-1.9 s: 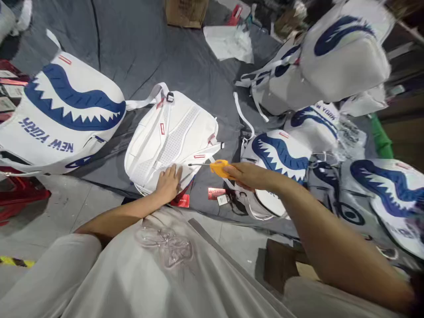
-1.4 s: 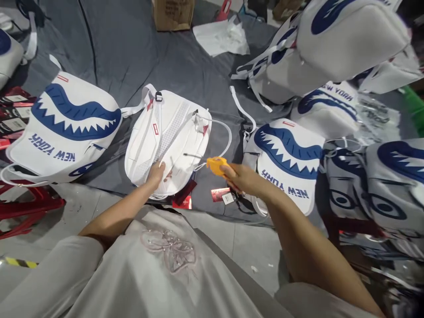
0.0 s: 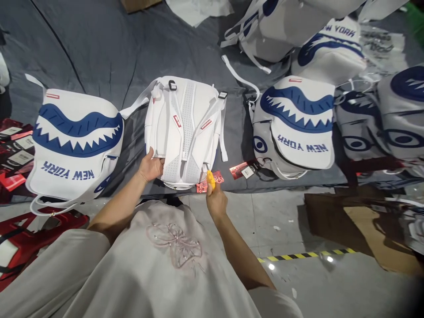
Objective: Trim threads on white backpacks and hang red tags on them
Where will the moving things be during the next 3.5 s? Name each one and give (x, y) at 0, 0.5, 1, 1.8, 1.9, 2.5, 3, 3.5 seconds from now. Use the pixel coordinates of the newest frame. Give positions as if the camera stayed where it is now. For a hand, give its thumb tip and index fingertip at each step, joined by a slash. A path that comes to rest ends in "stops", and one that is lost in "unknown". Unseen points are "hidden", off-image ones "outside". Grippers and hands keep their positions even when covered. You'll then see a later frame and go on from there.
orange air blow gun: (211, 180) (209, 174) (214, 191) (192, 209) (194, 207) (209, 194) (212, 209) (243, 176)
white shark-print backpack: (184, 133) (184, 130) (183, 131) (180, 133) (180, 132) (233, 96) (193, 132) (190, 131)
right hand: (210, 185)/(213, 187) (207, 178)/(211, 180) (214, 195)/(212, 195) (193, 215)/(193, 217) (193, 214)/(193, 216) (206, 202)/(205, 194) (212, 216)/(209, 217) (239, 184)/(240, 188)

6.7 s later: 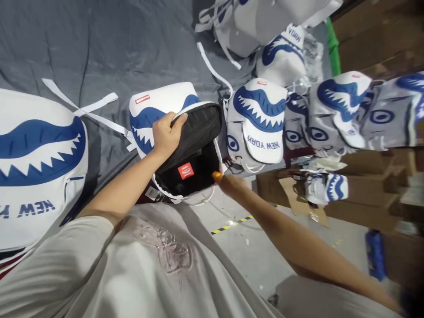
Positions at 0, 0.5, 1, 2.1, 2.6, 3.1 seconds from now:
orange air blow gun: (217, 176) (196, 191) (198, 181) (193, 162) (176, 158) hidden
white shark-print backpack: (176, 137) (184, 141) (192, 141) (190, 136) (182, 125) (170, 120)
left hand: (189, 111)/(177, 128) (201, 120)/(181, 133) (212, 125)/(189, 135) (214, 132)/(193, 139) (192, 111)/(175, 122) (176, 109)/(169, 122)
right hand: (211, 180)/(216, 183) (203, 190)/(205, 188) (196, 185)/(200, 183) (194, 162)/(200, 161) (176, 163)/(181, 161) unknown

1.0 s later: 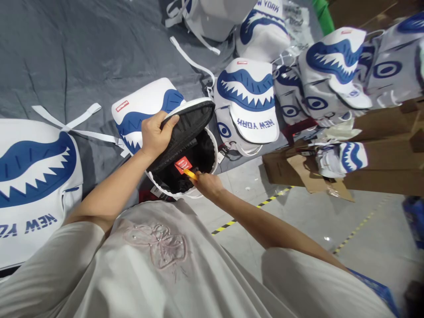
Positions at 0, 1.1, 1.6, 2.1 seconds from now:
orange air blow gun: (191, 175) (184, 157) (165, 156) hidden
white shark-print backpack: (166, 135) (163, 131) (156, 122) (147, 119)
left hand: (179, 115)/(163, 130) (183, 121)/(169, 133) (160, 106)/(151, 121) (148, 107)/(147, 122)
right hand: (189, 178)/(194, 176) (183, 157)/(190, 155) (166, 161)/(172, 158) unknown

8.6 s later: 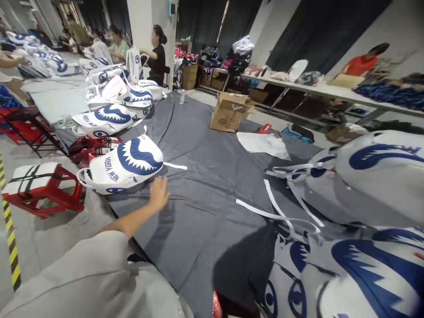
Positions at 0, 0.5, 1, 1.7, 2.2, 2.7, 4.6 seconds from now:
orange air blow gun: hidden hidden hidden (205, 201) (182, 186) (182, 185) (219, 207)
white shark-print backpack: (126, 165) (130, 158) (166, 194) (166, 192) (174, 193) stops
left hand: (173, 192)/(170, 184) (144, 163)/(143, 170) (149, 167)/(150, 169) (153, 187)/(157, 197) (152, 186)/(156, 196) (154, 186)/(156, 194) (169, 235)/(173, 225)

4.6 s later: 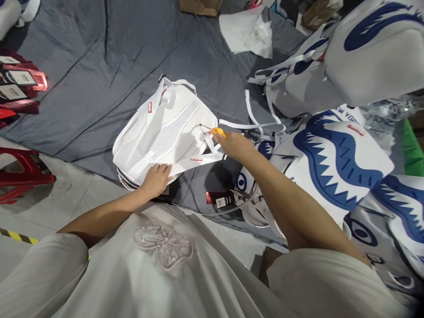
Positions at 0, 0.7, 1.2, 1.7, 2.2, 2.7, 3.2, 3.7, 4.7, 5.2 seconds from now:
orange air blow gun: (218, 134) (209, 175) (228, 133) (186, 203) (158, 185) (177, 175) (179, 177) (172, 193) (146, 208) (160, 191)
white shark-print backpack: (166, 134) (170, 136) (167, 135) (169, 134) (171, 133) (173, 130) (176, 128) (169, 131) (163, 136) (178, 119)
left hand: (171, 177)/(171, 166) (156, 154)/(161, 159) (172, 165)/(174, 153) unknown
right hand: (214, 133)/(219, 142) (219, 164)/(220, 178) (215, 142)/(220, 149) (188, 204)/(189, 208) (156, 189)/(160, 191) (172, 176)/(178, 181) (174, 178)/(181, 181) (168, 195)/(175, 195) (142, 209)/(147, 210) (153, 198)/(155, 196)

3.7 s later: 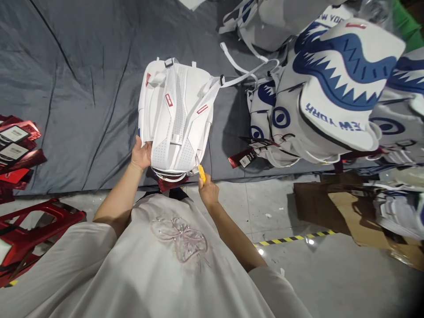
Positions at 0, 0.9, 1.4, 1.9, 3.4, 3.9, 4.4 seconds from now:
orange air blow gun: (202, 175) (187, 199) (196, 177) (197, 193) (183, 173) (217, 131) (221, 172)
white shark-print backpack: (176, 119) (176, 125) (185, 100) (165, 112) (185, 123) (172, 129) (171, 133)
left hand: (136, 133)/(156, 133) (171, 164)/(169, 144) (195, 132)/(194, 104) (174, 175)/(173, 161) (201, 123)/(191, 122) (192, 112)/(183, 124) (186, 110)/(181, 121)
right hand: (200, 179)/(204, 176) (185, 201)/(188, 200) (194, 185)/(193, 184) (198, 196)/(197, 196) (192, 175)/(197, 175) (217, 135)/(223, 140) (215, 180)/(224, 189)

